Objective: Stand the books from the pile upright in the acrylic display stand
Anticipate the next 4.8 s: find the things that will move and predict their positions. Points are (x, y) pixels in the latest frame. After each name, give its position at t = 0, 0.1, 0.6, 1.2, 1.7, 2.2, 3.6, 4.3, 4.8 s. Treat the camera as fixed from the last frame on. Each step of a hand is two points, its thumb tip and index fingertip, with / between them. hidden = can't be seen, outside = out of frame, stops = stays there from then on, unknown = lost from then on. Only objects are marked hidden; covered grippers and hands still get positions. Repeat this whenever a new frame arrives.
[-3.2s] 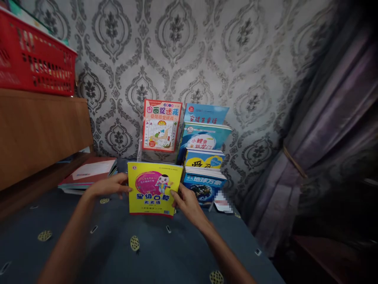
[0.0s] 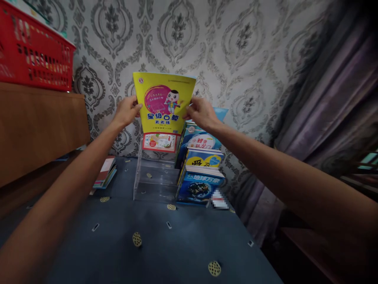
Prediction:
yellow math workbook: (163, 106) (163, 105) (164, 113) (163, 123) stops
brown hidden-picture book: (105, 169) (105, 169) (105, 169) (105, 169) (105, 169) (105, 169) (105, 169) (105, 169) (84, 174)
left hand: (143, 105)/(143, 105) (143, 106)/(144, 105) (145, 114)/(146, 113) (152, 119)/(148, 117) (149, 119)/(146, 113) (155, 115)/(156, 115) (127, 120)/(131, 127) (102, 173)/(99, 170) (106, 182)/(101, 172)

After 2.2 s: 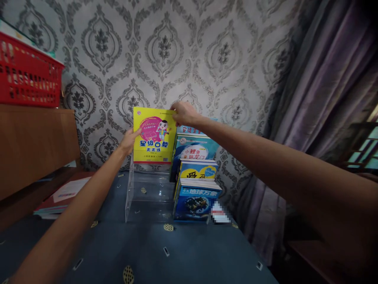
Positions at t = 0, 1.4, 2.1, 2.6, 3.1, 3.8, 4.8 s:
brown hidden-picture book: (67, 192) (67, 192) (67, 192) (69, 195) (67, 207) outside outside
left hand: (145, 128)/(145, 128) (115, 135)/(120, 141) (88, 193)/(85, 189) (93, 203)/(88, 192) (87, 211)/(86, 208) (105, 246)/(107, 239) (157, 265)/(164, 250)

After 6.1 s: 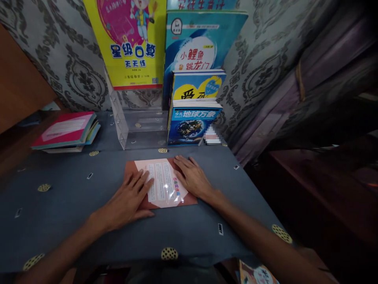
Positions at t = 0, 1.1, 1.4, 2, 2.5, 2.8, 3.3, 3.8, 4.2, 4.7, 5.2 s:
brown hidden-picture book: (159, 183) (152, 170) (155, 174) (155, 174) (157, 174) (156, 174) (151, 175) (153, 182) (155, 188) (157, 187) (163, 196)
left hand: (153, 214)/(154, 181) (146, 140)/(139, 148) (149, 153)/(149, 153) (152, 169)/(156, 160) (153, 169)/(154, 160) (136, 161)/(137, 163) (135, 161)/(136, 161) (129, 167)/(130, 167) (138, 173)/(137, 173) (144, 172)/(146, 168) (140, 167)/(139, 167)
right hand: (175, 170)/(171, 160) (182, 172)/(181, 169) (178, 173)/(181, 170) (155, 169)/(146, 156) (172, 164)/(170, 154) (172, 163)/(170, 154) (168, 169)/(166, 160) (156, 203)/(146, 191) (154, 196)/(148, 183) (172, 178)/(176, 164) (164, 173)/(160, 162)

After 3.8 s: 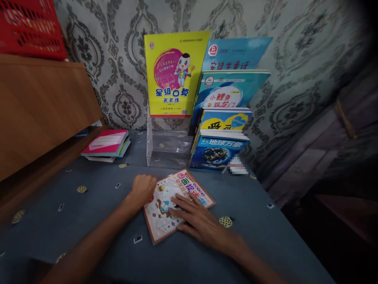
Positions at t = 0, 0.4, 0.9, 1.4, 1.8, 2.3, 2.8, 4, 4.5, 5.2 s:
brown hidden-picture book: (175, 204) (177, 210) (179, 210) (184, 221) (183, 221) (180, 220) (181, 223) (183, 198) (183, 183) (186, 178)
left hand: (153, 184)/(153, 184) (161, 191)/(159, 190) (166, 191)/(168, 187) (163, 186)/(161, 185) (163, 186)/(161, 185) (164, 187)/(161, 185) (163, 191)/(163, 183) (170, 160)/(176, 166) (155, 160)/(162, 165) (155, 170)/(167, 172)
right hand: (178, 226)/(168, 211) (176, 219)/(170, 203) (194, 204)/(198, 189) (186, 196)/(182, 184) (182, 197)/(183, 182) (199, 248)/(193, 222) (175, 217)/(175, 197) (208, 175)/(193, 174) (203, 188)/(194, 179) (199, 190)/(195, 182)

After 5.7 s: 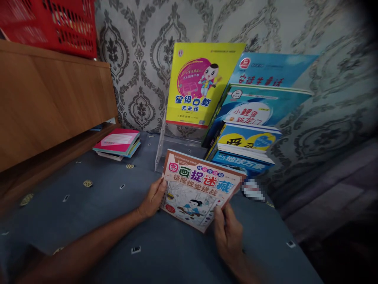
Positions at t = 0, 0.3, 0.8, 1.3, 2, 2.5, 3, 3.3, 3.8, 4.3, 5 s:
brown hidden-picture book: (197, 190) (198, 190) (196, 183) (194, 152) (204, 89) (202, 89) (197, 96) (190, 103) (189, 109) stops
left hand: (168, 180)/(175, 181) (169, 181)/(172, 179) (165, 168)/(164, 178) (160, 141)/(159, 153) (163, 89)/(165, 99) (167, 89)/(169, 96) (168, 94)/(169, 102) (165, 100)/(167, 105) (166, 108)/(168, 114) (167, 109)/(168, 109) (167, 117)/(166, 111)
right hand: (215, 207)/(210, 212) (215, 206)/(210, 208) (214, 196)/(208, 190) (213, 163)/(205, 157) (225, 106)/(219, 102) (222, 105)/(216, 100) (217, 107)/(212, 106) (211, 111)/(207, 108) (200, 127)/(211, 106) (193, 136)/(194, 116) (188, 133)/(185, 125)

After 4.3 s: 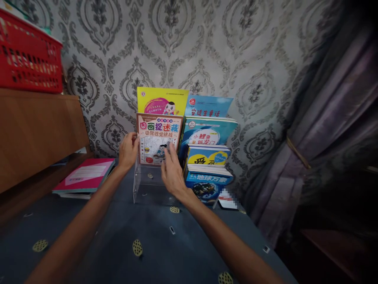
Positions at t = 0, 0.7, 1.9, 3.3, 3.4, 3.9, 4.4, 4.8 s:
pink book: (85, 174) (85, 174) (85, 174) (81, 206) (84, 216) (113, 261) (133, 258) (149, 261)
left hand: (138, 138)/(139, 138) (139, 145)/(137, 139) (115, 176)/(106, 165) (83, 226)/(91, 218) (91, 242)/(100, 228) (149, 263)/(143, 257) (108, 236)/(106, 228) (153, 246)/(156, 232)
right hand: (164, 162)/(162, 144) (160, 159)/(157, 151) (157, 193)/(149, 186) (153, 245)/(142, 243) (153, 245)/(142, 242) (156, 238)/(147, 233) (166, 229)/(161, 220) (177, 224)/(171, 220)

